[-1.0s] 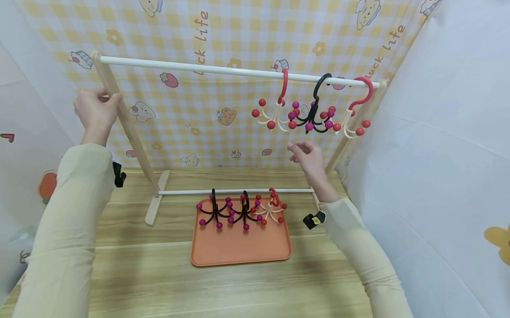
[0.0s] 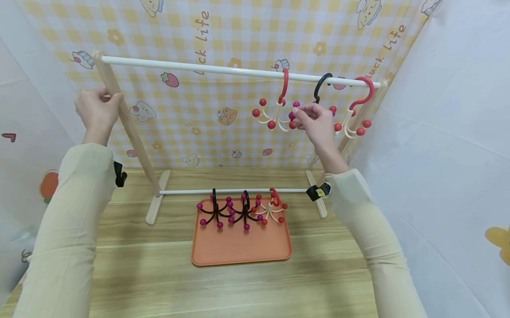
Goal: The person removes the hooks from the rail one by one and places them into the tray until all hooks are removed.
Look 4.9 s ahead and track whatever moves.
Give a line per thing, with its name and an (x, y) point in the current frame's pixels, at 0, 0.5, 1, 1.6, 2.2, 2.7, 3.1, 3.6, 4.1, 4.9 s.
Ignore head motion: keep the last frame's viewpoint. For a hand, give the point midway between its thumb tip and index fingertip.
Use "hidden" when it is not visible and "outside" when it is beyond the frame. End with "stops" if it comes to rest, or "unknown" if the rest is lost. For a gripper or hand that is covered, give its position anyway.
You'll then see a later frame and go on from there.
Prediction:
cream claw hook with red top and red balls: (277, 112) (277, 112) (277, 112) (277, 112) (272, 107) (263, 136) (252, 161) (238, 190) (225, 213) (216, 236)
right hand: (293, 109) (286, 92) (280, 86) (280, 84) (278, 76) (265, 109) (252, 139) (234, 173) (219, 198) (208, 226)

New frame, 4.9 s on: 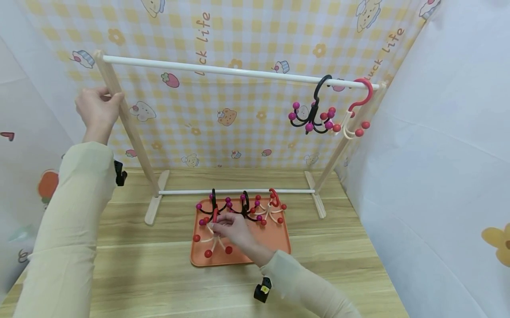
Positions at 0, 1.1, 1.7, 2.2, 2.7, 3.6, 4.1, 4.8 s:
right hand: (208, 226) (206, 235) (213, 224) (228, 199) (248, 172) (289, 115) (312, 96) (314, 87)

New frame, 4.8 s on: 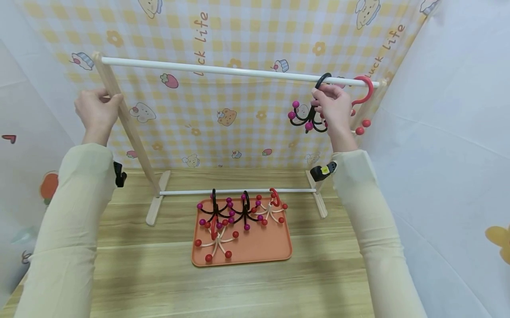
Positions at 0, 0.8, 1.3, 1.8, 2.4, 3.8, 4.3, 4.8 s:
black claw hook with magenta balls: (312, 112) (311, 114) (313, 108) (311, 115) (296, 147) (257, 217) (248, 233) (245, 237)
right hand: (313, 86) (314, 84) (320, 79) (320, 82) (301, 120) (257, 200) (248, 218) (245, 227)

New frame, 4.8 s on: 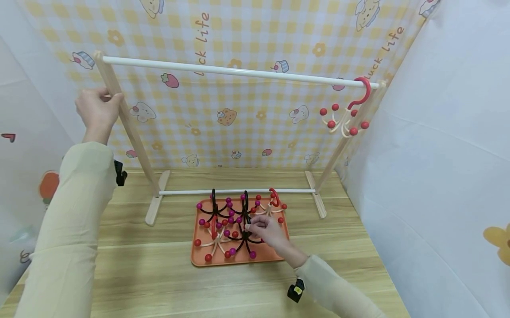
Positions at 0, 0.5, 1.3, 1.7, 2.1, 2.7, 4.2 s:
cream claw hook with red top and red balls: (345, 117) (345, 117) (345, 117) (345, 117) (345, 117) (345, 117) (350, 105)
right hand: (245, 227) (244, 230) (260, 204) (285, 163) (315, 125) (365, 88) (369, 75)

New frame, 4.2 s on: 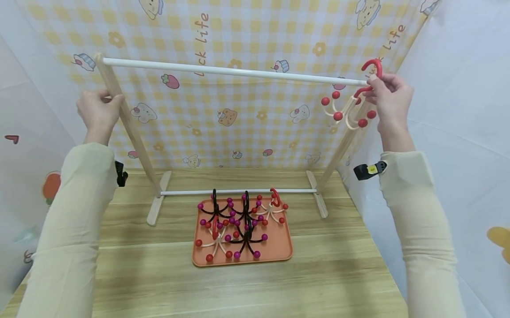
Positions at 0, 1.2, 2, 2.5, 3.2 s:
cream claw hook with red top and red balls: (351, 104) (313, 181) (295, 217) (282, 231) hidden
right hand: (369, 74) (322, 160) (299, 202) (285, 218) unknown

